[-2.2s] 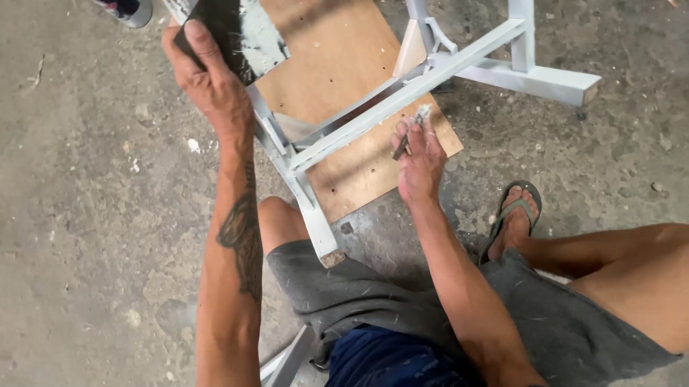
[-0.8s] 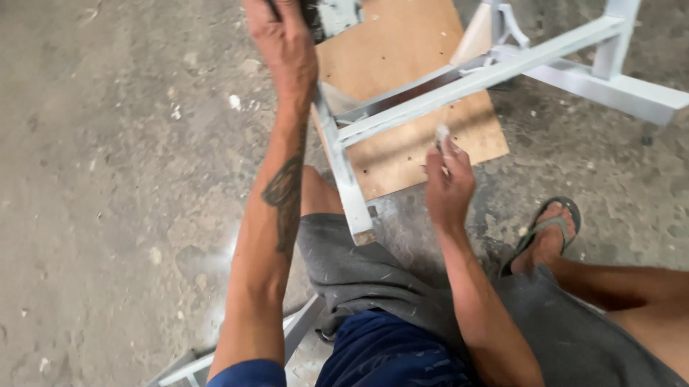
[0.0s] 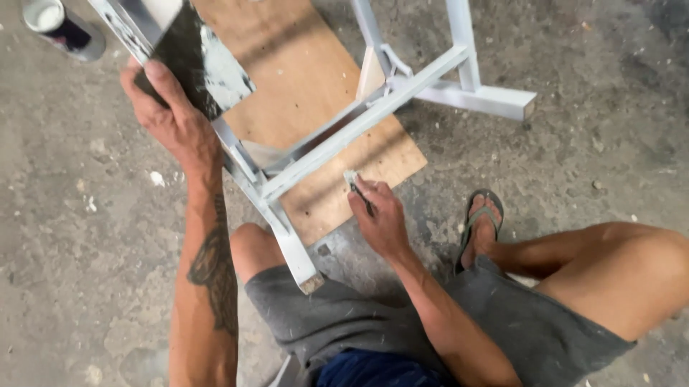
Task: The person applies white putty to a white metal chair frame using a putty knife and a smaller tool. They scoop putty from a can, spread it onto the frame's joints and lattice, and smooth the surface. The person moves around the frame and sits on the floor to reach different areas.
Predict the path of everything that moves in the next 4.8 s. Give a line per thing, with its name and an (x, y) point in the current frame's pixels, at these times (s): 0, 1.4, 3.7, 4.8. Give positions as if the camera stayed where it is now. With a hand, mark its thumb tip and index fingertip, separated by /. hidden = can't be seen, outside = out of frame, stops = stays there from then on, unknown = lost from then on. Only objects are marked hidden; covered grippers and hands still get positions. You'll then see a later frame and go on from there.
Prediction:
wide dark metal putty scraper: (199, 65) (221, 96) (230, 89) (234, 97)
small metal putty blade: (358, 190) (548, 181) hidden outside
left hand: (149, 72)/(150, 59) (186, 100)/(199, 104) (204, 85)/(217, 91) (221, 87)/(228, 90)
right hand: (353, 196)/(356, 176) (535, 187)/(544, 167) unknown

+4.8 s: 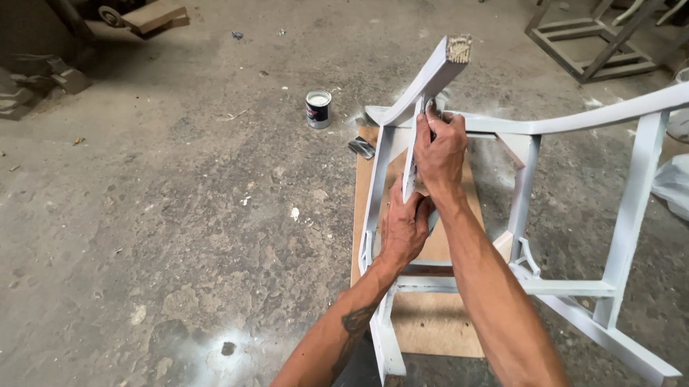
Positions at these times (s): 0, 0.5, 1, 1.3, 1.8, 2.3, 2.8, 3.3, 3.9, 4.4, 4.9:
wide dark metal putty scraper: (428, 210) (428, 215) (428, 211) (428, 217) (431, 206) (433, 216) (441, 226) (495, 270) (556, 348) (579, 374) (602, 350)
small metal putty blade: (433, 111) (440, 117) (438, 109) (439, 119) (437, 101) (603, 255) outside outside outside outside outside
left hand: (427, 200)/(427, 204) (427, 199)/(426, 202) (427, 197)/(424, 204) (426, 200)/(424, 202) (426, 198)/(422, 205) (422, 207)/(414, 199) (430, 211)/(421, 206) (482, 260)/(472, 247) (567, 327)/(574, 329) (600, 350)/(606, 363) (618, 321)/(597, 302)
right hand: (423, 117)/(427, 110) (425, 123)/(429, 116) (425, 121)/(424, 118) (423, 127)/(428, 112) (422, 123)/(425, 120) (593, 263)/(594, 243) outside outside outside outside outside

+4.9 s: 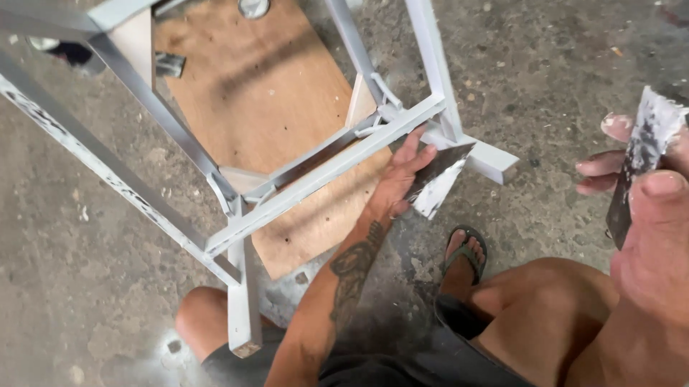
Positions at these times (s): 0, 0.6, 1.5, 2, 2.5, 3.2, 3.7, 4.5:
white lattice-back chair frame: (258, 113) (258, 113) (258, 113) (258, 113) (258, 113) (258, 113) (258, 113) (190, 11)
wide dark metal putty scraper: (439, 180) (452, 267) outside (470, 283) hidden hidden hidden outside
small metal putty blade: (644, 156) (540, 83) hidden hidden hidden hidden outside outside
left hand: (435, 146)/(431, 123) (428, 227)/(434, 222) outside (273, 243)/(272, 239) unknown
right hand: (653, 176)/(637, 130) (547, 84)/(527, 89) unknown

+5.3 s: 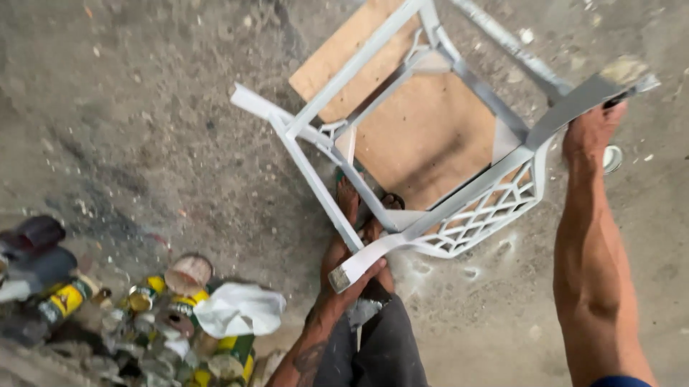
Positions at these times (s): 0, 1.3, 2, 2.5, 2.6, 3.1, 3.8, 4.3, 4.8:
white lattice-back chair frame: (425, 145) (407, 102) (391, 99) (393, 120) (394, 122) (469, 171) stops
wide dark metal putty scraper: (368, 303) (330, 249) (336, 205) (341, 219) (337, 220) (348, 271) (405, 324) (473, 330) (558, 332)
small metal putty blade: (633, 90) hidden hidden hidden (609, 151) (477, 316) (544, 347) (565, 310) (602, 286)
left hand: (384, 260)/(353, 206) (350, 204)/(345, 173) (352, 165)/(347, 148) (352, 174)/(344, 162) (344, 176)/(324, 161) (348, 223)/(351, 240) (408, 297)/(395, 292) (476, 292)/(459, 292) (544, 303)/(540, 302)
right hand: (579, 92)/(596, 98) outside unknown

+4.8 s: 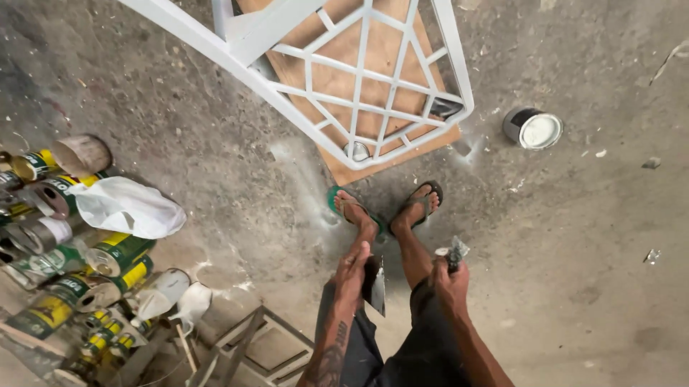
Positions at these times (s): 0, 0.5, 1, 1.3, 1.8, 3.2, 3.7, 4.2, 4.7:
wide dark metal putty scraper: (375, 285) (360, 275) (335, 270) (333, 271) (315, 265) (466, 241) (506, 195) (519, 158) (513, 145)
small metal putty blade: (455, 254) (422, 264) (398, 257) (392, 253) (380, 261) (556, 265) (585, 234) (546, 170) (530, 150)
left hand: (367, 246)/(376, 252) (337, 256)/(346, 249) (309, 276)/(319, 261) (305, 277)/(317, 266) (288, 271)/(299, 260) (455, 232)/(445, 220) (494, 200)/(477, 186) (523, 173)/(499, 158) (506, 168)/(513, 150)
right hand: (441, 259)/(436, 262) (409, 263)/(411, 280) (384, 256)/(391, 278) (383, 265)/(378, 257) (368, 263)/(371, 277) (548, 265)/(540, 276) (581, 239)/(575, 249) (540, 175)/(540, 168) (528, 155)/(528, 146)

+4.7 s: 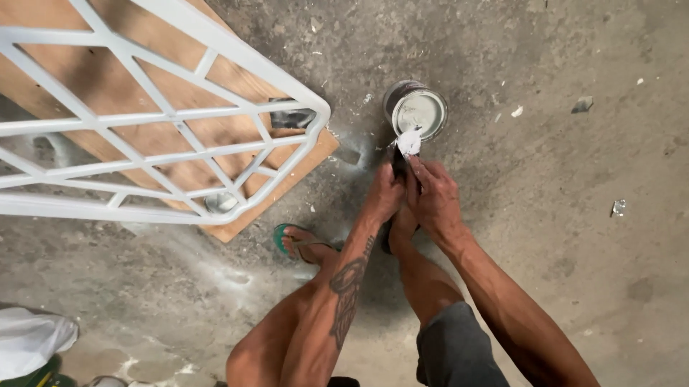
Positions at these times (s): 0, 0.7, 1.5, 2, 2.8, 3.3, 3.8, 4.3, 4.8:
wide dark metal putty scraper: (404, 148) (400, 140) (401, 172) (396, 129) (411, 151) (395, 145) (422, 174) (417, 152) (410, 168)
small metal putty blade: (410, 163) (405, 173) (443, 117) (431, 132) (412, 130) (416, 145) (434, 173) (424, 173) hidden
left hand: (403, 182)/(408, 154) (389, 145)/(403, 111) (412, 194)/(415, 156) (390, 154)/(393, 149) (411, 159)/(412, 145) (395, 138)/(396, 141) (415, 177)/(416, 173) (414, 153)/(415, 157) (402, 148)/(406, 155)
right hand: (410, 171)/(407, 157) (408, 174)/(400, 168) (435, 118)/(440, 128) (426, 134)/(434, 145) (410, 154)/(413, 133) (421, 157)/(422, 142) (430, 144)/(431, 174) (430, 154)/(422, 182) (425, 141)/(427, 159)

